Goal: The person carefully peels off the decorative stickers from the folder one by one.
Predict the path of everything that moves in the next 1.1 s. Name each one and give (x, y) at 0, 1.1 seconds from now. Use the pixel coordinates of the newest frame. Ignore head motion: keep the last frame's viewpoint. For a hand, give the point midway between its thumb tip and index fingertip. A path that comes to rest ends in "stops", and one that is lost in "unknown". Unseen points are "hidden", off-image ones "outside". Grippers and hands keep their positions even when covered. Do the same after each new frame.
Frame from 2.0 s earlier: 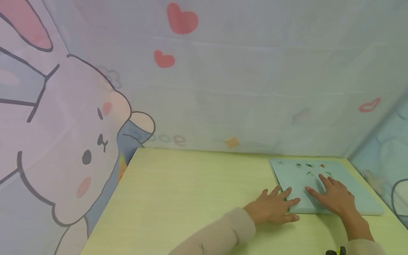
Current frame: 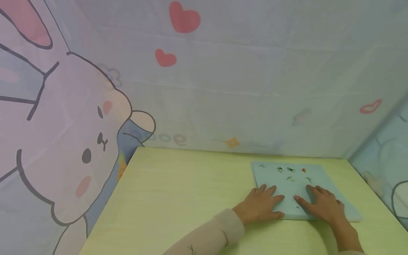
light blue folder: (298, 189) (279, 189)
left hand: (278, 201) (262, 202)
right hand: (296, 186) (279, 189)

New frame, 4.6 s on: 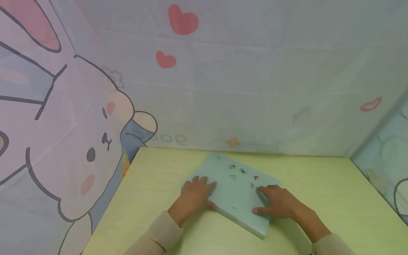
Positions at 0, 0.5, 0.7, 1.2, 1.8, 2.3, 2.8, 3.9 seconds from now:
left hand: (214, 191) (212, 185) (213, 184) (217, 185) (215, 185) (218, 180) (223, 188) (225, 180)
right hand: (251, 196) (251, 204) (250, 208) (246, 209) (240, 194) (238, 191) (237, 193) (245, 169)

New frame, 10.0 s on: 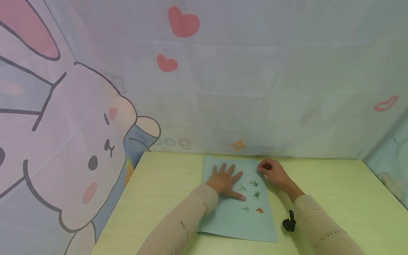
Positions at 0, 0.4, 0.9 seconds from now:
small green sprig sticker: (258, 171) (260, 171) (267, 172)
right hand: (253, 165) (257, 164) (262, 166)

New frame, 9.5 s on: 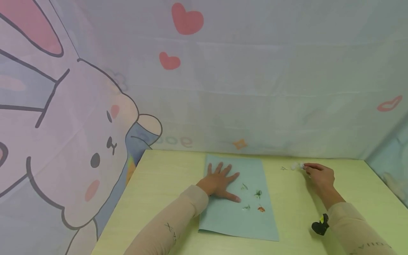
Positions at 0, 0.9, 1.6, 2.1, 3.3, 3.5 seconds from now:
right hand: (295, 163) (299, 165) (285, 158) (264, 165) (239, 181) (239, 180)

